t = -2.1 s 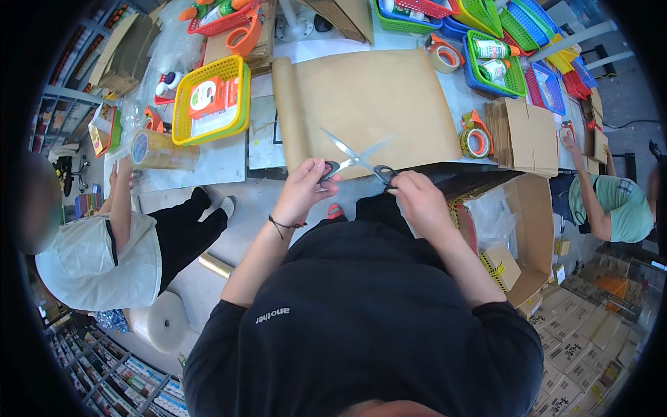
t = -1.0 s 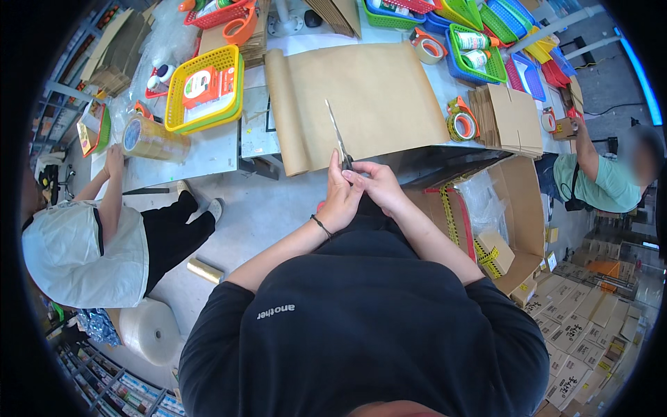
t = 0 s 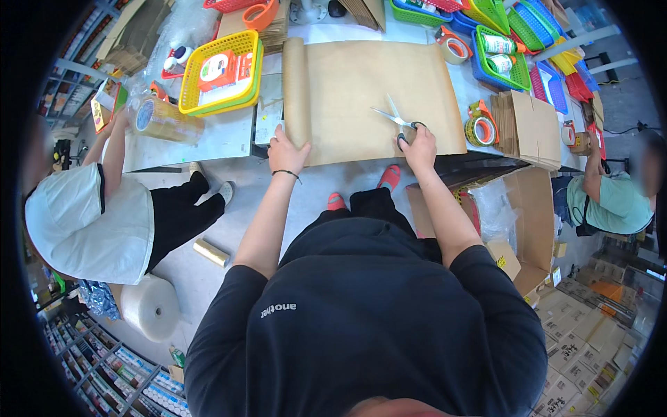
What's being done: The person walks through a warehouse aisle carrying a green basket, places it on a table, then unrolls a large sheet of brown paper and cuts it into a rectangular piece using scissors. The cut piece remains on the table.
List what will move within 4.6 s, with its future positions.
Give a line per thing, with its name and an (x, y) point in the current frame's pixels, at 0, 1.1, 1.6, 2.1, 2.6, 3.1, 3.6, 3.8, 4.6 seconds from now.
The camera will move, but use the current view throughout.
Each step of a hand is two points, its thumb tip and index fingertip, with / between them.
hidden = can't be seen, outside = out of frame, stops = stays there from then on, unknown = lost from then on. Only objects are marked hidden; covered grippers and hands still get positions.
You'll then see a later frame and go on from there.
black-handled scissors: (401, 122) (390, 186) (349, 180) (352, 176) (351, 173) (351, 174) (347, 164) (352, 155) (339, 148)
roll of brown paper: (296, 99) (281, 119) stops
left hand: (308, 145)/(279, 128) (329, 166)/(329, 171) (333, 164)/(340, 167) (345, 164)/(346, 169) (345, 164)/(348, 167) (345, 164)/(350, 169) (341, 164)/(347, 167) (339, 164)/(344, 164) (332, 163)/(338, 167)
right hand: (400, 140)/(417, 127) (389, 191)/(387, 208) (346, 186)/(347, 205) (347, 178)/(346, 200) (348, 177)/(348, 197) (343, 179)/(348, 197) (341, 167)/(348, 187) (350, 156)/(353, 184) (336, 146)/(337, 172)

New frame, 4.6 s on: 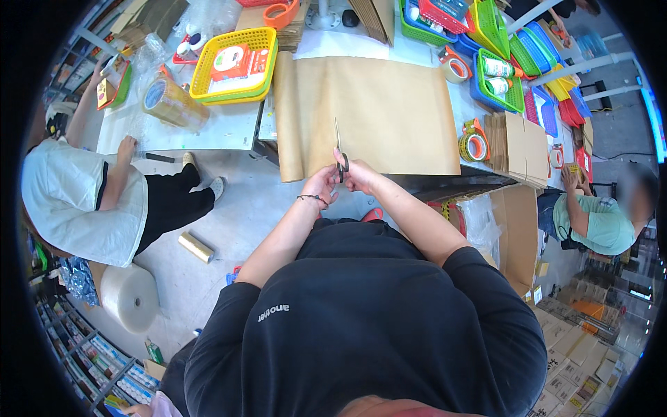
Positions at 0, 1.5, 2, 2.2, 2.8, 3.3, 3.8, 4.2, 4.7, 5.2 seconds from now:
black-handled scissors: (340, 151) (342, 148) (339, 131) (338, 130) (339, 129) (338, 124) (335, 108) (336, 109) (337, 111) (334, 92)
right hand: (337, 148)/(334, 174) (336, 146)/(338, 167) (332, 128)/(337, 150) (331, 129)/(337, 149) (338, 125)/(337, 152) (338, 122)/(337, 150) (331, 105)/(335, 129) (331, 109)/(337, 130) (331, 109)/(335, 130) (328, 89)/(333, 112)

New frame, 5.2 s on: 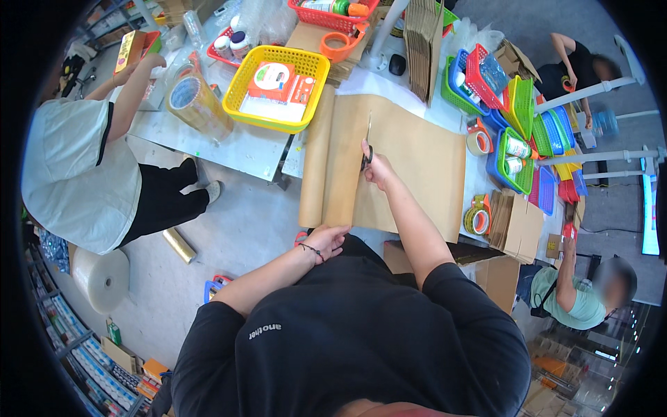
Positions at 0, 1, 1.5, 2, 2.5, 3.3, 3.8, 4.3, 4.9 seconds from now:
black-handled scissors: (368, 144) (366, 134) (362, 123) (362, 154) (348, 160) (443, 177) (450, 181) stops
roll of brown paper: (317, 156) (316, 159) (318, 155) (317, 158) (313, 151) (415, 154) (419, 160) (417, 167) (375, 162)
left hand: (347, 226)/(347, 228) (348, 228)/(343, 227) (348, 227)/(342, 227) (333, 226)/(334, 230) (324, 184)/(303, 169) (421, 191)/(407, 179) (426, 196)/(409, 180) (421, 200)/(399, 177) (360, 172)/(340, 161)
right hand: (364, 140)/(361, 162) (361, 129)/(361, 150) (357, 116)/(359, 136) (348, 155)/(359, 165) (342, 178)/(358, 168) (438, 191)/(447, 185) (446, 193)/(456, 188) stops

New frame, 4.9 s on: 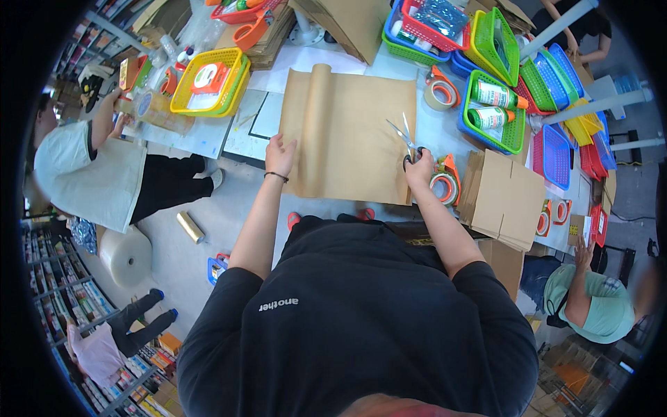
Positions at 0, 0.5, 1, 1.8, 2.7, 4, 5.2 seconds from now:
black-handled scissors: (409, 144) (412, 143) (417, 139) (337, 198) (280, 204) (279, 203) (273, 186)
roll of brown paper: (314, 131) (272, 128) (247, 132) (258, 130) stops
left hand: (294, 142)/(279, 135) (269, 151)/(249, 145) (242, 169)/(220, 171) (278, 188)/(279, 191) (282, 187)/(286, 191) (280, 189)/(282, 195) (276, 187)/(285, 189)
right hand: (406, 160)/(421, 150) (408, 157)/(423, 149) (412, 154)/(426, 148) (327, 197)/(333, 200) (269, 206)/(276, 218) (269, 204)/(279, 218) (267, 185)/(272, 208)

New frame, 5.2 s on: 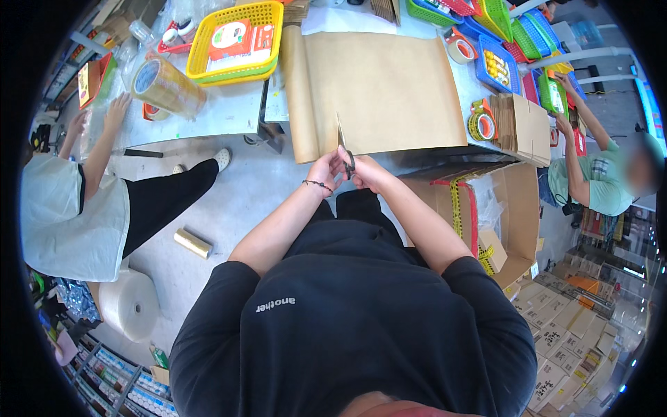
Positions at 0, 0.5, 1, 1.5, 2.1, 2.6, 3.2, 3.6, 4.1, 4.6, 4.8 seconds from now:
black-handled scissors: (344, 147) (339, 141) (342, 135) (338, 123) (335, 116) (333, 114) (329, 89) (332, 93) (319, 76) (328, 67) (325, 62)
right hand: (341, 146)/(342, 172) (331, 142)/(336, 161) (339, 134)/(339, 157) (331, 121)/(335, 144) (326, 117)/(333, 136) (330, 112)/(331, 135) (320, 87)/(326, 110) (324, 90)/(328, 112) (313, 75)/(319, 99) (324, 66)/(327, 93) (318, 59)/(324, 84)

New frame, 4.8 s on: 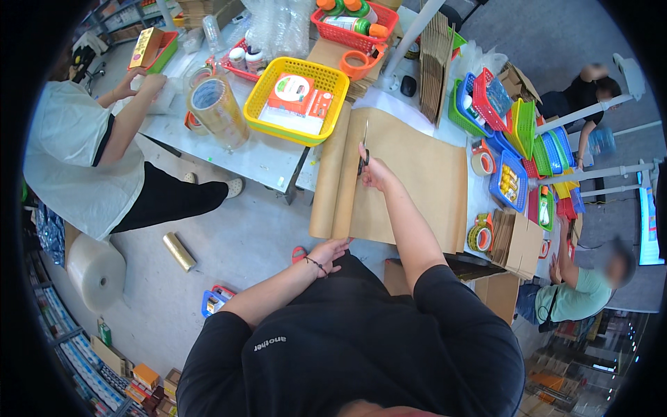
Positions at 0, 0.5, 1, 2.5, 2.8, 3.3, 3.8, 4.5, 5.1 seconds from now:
black-handled scissors: (365, 148) (364, 147) (361, 133) (454, 193) (452, 191) (453, 194) (457, 193) (453, 192) (451, 193)
roll of brown paper: (329, 170) (330, 171) (331, 170) (325, 164) (320, 166) (388, 151) (432, 187) stops
left hand: (345, 238)/(347, 241) (346, 239)/(347, 240) (344, 240)/(345, 242) (328, 187)/(307, 167) (327, 188)/(299, 172) (392, 195)/(379, 164) (441, 200)/(428, 191) (443, 208)/(426, 200) (421, 208)/(431, 196)
right hand: (361, 144)/(357, 167) (357, 145)/(359, 164) (355, 129)/(357, 149) (454, 207)/(462, 197) (454, 207)/(461, 196) (453, 205)/(460, 198) stops

